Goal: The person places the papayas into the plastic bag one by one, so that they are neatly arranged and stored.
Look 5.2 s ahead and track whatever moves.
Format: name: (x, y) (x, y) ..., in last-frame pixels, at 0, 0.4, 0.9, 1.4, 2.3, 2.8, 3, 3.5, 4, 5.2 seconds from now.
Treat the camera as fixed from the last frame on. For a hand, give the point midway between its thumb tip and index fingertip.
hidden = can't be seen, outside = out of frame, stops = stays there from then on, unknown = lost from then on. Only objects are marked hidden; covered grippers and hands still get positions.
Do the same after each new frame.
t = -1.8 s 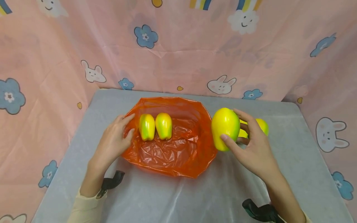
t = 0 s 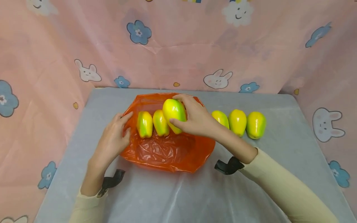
yellow-green papaya: (175, 115) (169, 115) (165, 118) (166, 117) (180, 118) (176, 120) (176, 121) (177, 120) stops
right hand: (178, 109) (172, 109) (168, 112) (170, 110) (184, 112) (180, 114) (180, 114) (182, 116) (178, 115) (214, 119)

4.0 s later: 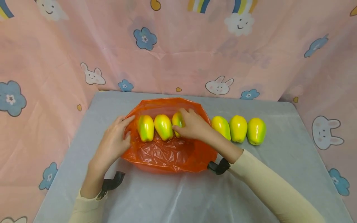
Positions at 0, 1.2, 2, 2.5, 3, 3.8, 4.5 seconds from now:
right hand: (180, 119) (216, 123) (241, 120) (255, 117) (262, 119) (260, 123) (261, 124)

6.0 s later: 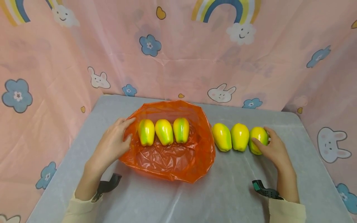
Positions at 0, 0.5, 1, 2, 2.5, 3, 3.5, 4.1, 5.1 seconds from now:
yellow-green papaya: (258, 140) (258, 140) (259, 139) (261, 137) (261, 136) (260, 134) (259, 132) (251, 128) (229, 119)
right hand: (263, 132) (264, 132) (265, 132) (266, 130) (266, 129) (265, 128) (265, 126) (259, 123) (235, 115)

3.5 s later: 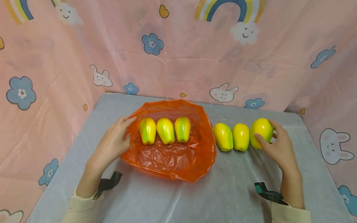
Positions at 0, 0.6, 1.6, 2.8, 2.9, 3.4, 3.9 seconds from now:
yellow-green papaya: (261, 133) (253, 129) (232, 121) (185, 119) (182, 119) (163, 123) (152, 126)
right hand: (267, 127) (261, 124) (237, 115) (189, 115) (184, 114) (164, 119) (154, 122)

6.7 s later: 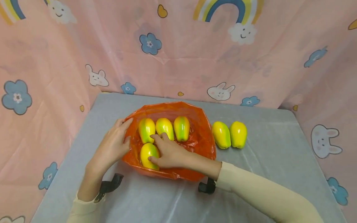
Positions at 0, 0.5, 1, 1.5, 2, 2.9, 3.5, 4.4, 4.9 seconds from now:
right hand: (155, 147) (163, 142) (176, 136) (192, 135) (210, 135) (239, 122) (243, 122) (244, 126) (243, 127)

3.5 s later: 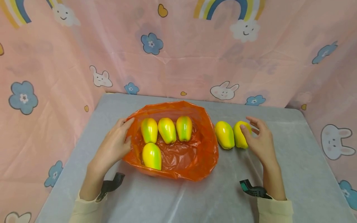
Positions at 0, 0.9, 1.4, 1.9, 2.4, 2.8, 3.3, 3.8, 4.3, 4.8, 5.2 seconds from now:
yellow-green papaya: (242, 134) (242, 134) (242, 134) (243, 134) (242, 134) (244, 133) (247, 129) (248, 127) (247, 126) (245, 126) (243, 125)
right hand: (248, 122) (249, 125) (248, 126) (249, 126) (247, 127) (250, 126) (253, 123) (256, 121) (255, 120) (252, 120) (251, 120)

